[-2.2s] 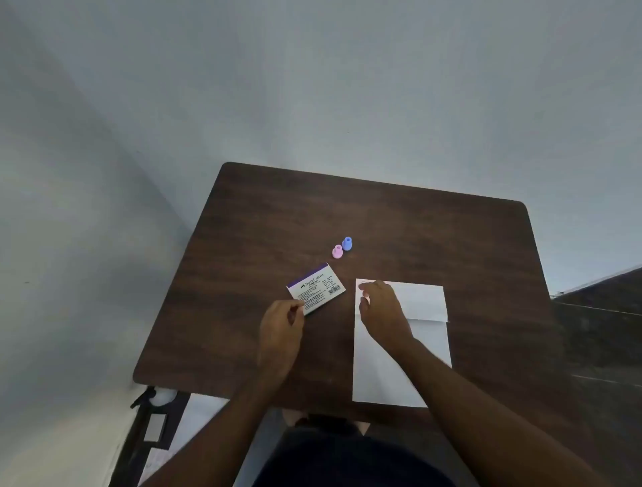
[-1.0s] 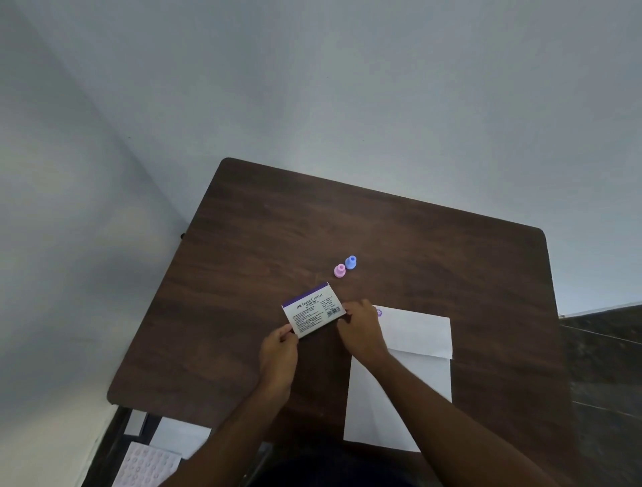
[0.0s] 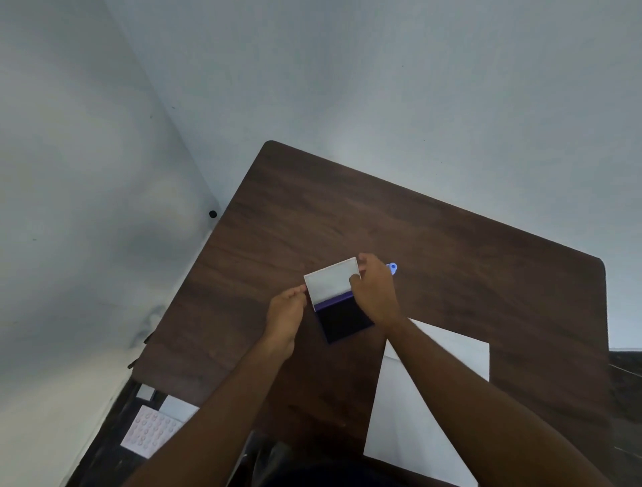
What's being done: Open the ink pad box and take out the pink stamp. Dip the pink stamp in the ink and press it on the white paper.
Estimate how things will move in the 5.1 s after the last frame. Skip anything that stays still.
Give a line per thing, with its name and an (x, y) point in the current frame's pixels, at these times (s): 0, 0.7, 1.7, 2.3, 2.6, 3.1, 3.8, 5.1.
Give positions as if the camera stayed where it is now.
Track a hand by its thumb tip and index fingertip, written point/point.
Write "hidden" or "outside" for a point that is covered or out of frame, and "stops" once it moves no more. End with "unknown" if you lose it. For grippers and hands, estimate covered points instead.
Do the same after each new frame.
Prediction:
pink stamp: hidden (378, 276) (370, 289) (368, 297) (369, 298) (368, 298) (344, 305) (356, 304)
pink stamp cap: hidden hidden hidden hidden (367, 296) (362, 297) (294, 323) hidden
left hand: (303, 293)/(310, 285) (308, 292)/(307, 281) (353, 300)/(349, 283) (369, 300)/(370, 290) (370, 302)/(366, 290) (364, 304)/(363, 289) (298, 329)/(293, 316) (358, 317)/(352, 292)
right hand: (358, 274)/(357, 260) (380, 267)/(378, 269) (370, 282)/(375, 287) (370, 294)/(368, 297) (374, 295)/(370, 295) (372, 295)/(368, 295) (349, 304)/(338, 306) (360, 304)/(342, 297)

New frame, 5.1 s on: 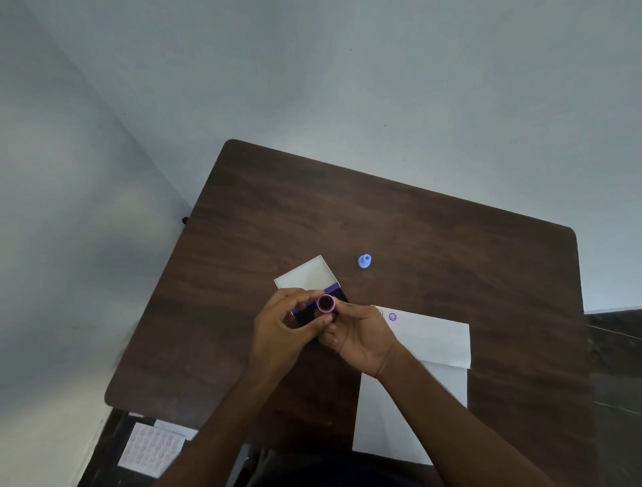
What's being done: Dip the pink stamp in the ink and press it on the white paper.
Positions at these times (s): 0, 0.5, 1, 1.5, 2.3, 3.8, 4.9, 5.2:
pink stamp: (326, 303) (321, 304) (318, 305) (326, 302) (324, 318) (371, 328) (403, 327) (401, 326)
left hand: (326, 318)/(318, 292) (327, 316)/(312, 287) (324, 316)/(312, 288) (330, 312)/(317, 289) (331, 348)/(301, 308) (328, 335)/(319, 314) (391, 326)/(395, 316) (390, 325)/(377, 308)
right hand: (329, 303)/(311, 298) (325, 303)/(309, 300) (326, 306)/(310, 299) (330, 303)/(311, 296) (321, 326)/(322, 317) (370, 324)/(370, 334) (400, 321)/(402, 327) (397, 321)/(399, 328)

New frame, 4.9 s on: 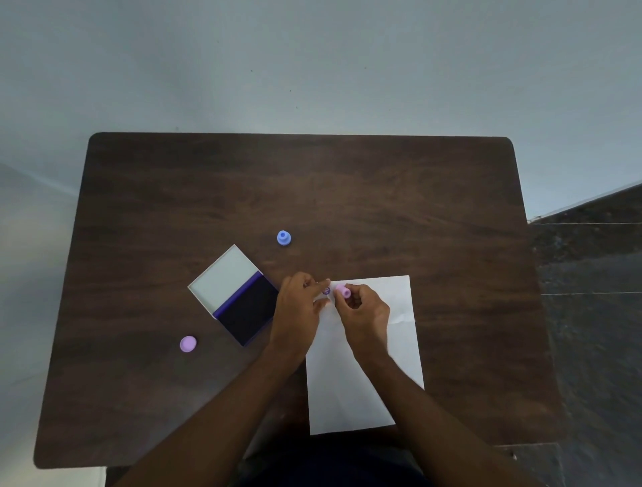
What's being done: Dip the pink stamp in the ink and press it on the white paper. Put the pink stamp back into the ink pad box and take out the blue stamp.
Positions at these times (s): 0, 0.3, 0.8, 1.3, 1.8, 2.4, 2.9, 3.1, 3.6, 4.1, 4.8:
pink stamp: (343, 292) (342, 291) (339, 288) (341, 289) (342, 288) (349, 299) (328, 298) (305, 298) (227, 324) (207, 338) (213, 331)
left hand: (325, 298)/(329, 285) (328, 295)/(315, 279) (323, 296)/(307, 279) (323, 294)/(307, 278) (325, 294)/(313, 275) (332, 296)/(321, 276) (295, 312)/(280, 298) (276, 314)/(270, 304) (206, 343)/(202, 331) (185, 348)/(173, 337) (185, 344)/(178, 336)
right hand: (337, 289)/(344, 292) (334, 289)/(342, 293) (330, 287)/(341, 290) (330, 288)/(341, 290) (331, 288)/(343, 289) (339, 296)/(347, 297) (322, 296)/(329, 296) (300, 297)/(308, 295) (219, 322)/(230, 317) (203, 333)/(211, 330) (205, 330)/(218, 323)

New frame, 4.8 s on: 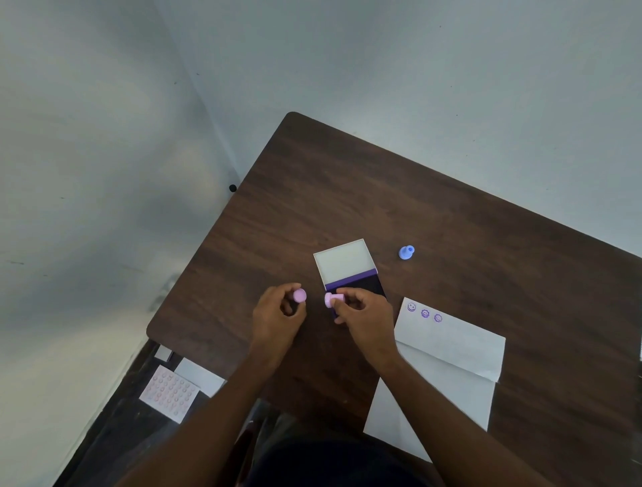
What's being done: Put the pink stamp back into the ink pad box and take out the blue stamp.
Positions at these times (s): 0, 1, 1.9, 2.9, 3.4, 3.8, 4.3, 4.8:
pink stamp: (334, 299) (332, 302) (344, 303) (406, 280) (417, 266) stops
pink stamp cap: (300, 295) (323, 302) (335, 301) hidden hidden hidden hidden hidden
left hand: (303, 299)/(298, 290) (328, 310)/(324, 294) (337, 308)/(333, 295) (385, 285)/(376, 283) (397, 267)/(388, 263) (400, 263)/(391, 259) (393, 267)/(390, 256) (388, 263)/(379, 245)
right hand: (332, 295)/(337, 295) (333, 303)/(330, 301) (346, 302)/(338, 299) (407, 274)/(410, 275) (424, 260)/(418, 269) (410, 263)/(426, 262) (407, 253)/(411, 254) (413, 242)/(415, 251)

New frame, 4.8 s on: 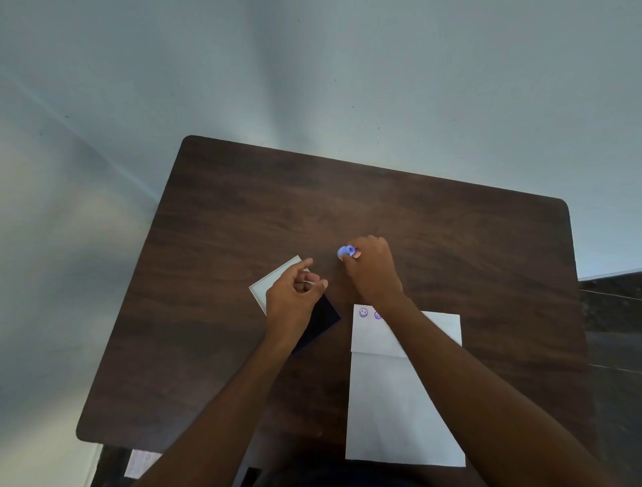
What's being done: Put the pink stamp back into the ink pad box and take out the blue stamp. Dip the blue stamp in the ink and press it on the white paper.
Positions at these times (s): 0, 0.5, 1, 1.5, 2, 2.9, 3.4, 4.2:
blue stamp: (346, 252) (333, 273) (334, 282) (331, 288) (326, 294) (264, 328) (266, 329) (266, 320)
blue stamp cap: hidden hidden hidden hidden (310, 293) (236, 348) (233, 345) hidden
left hand: (324, 279)/(313, 262) (331, 279)/(317, 255) (333, 289)/(327, 275) (329, 292)/(323, 279) (313, 300)/(310, 287) (238, 356)/(232, 338) (235, 351)/(227, 337) (248, 341)/(243, 321)
right hand: (347, 247)/(353, 255) (333, 272)/(332, 270) (338, 278)/(335, 282) (336, 284)/(332, 285) (329, 288)/(323, 289) (269, 323)/(263, 326) (271, 322)/(265, 328) (271, 321)/(259, 322)

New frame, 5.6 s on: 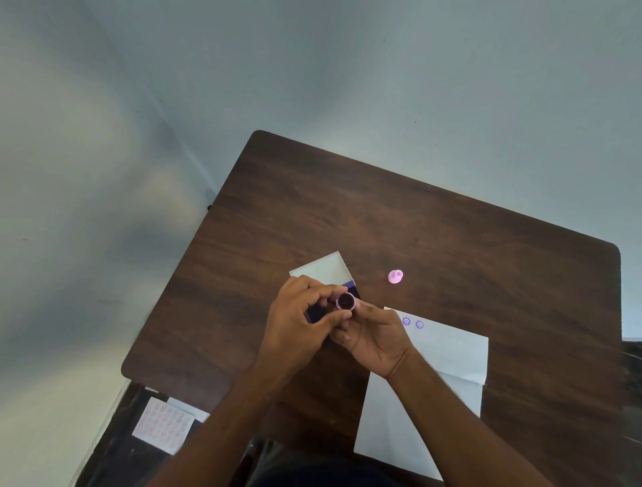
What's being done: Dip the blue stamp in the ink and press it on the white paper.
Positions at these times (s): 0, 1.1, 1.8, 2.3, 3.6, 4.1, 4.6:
blue stamp: (346, 301) (335, 317) (333, 316) (331, 316) (423, 331) (456, 337) (443, 333)
left hand: (348, 313)/(336, 286) (338, 336)/(312, 299) (334, 330)/(313, 300) (334, 333)/(313, 300) (396, 337)/(380, 317) (439, 338)/(427, 318) (433, 333)/(418, 313)
right hand: (346, 301)/(325, 293) (329, 335)/(331, 312) (326, 332)/(330, 307) (327, 329)/(329, 306) (414, 332)/(422, 335) (452, 338)/(457, 342) (434, 333)/(446, 337)

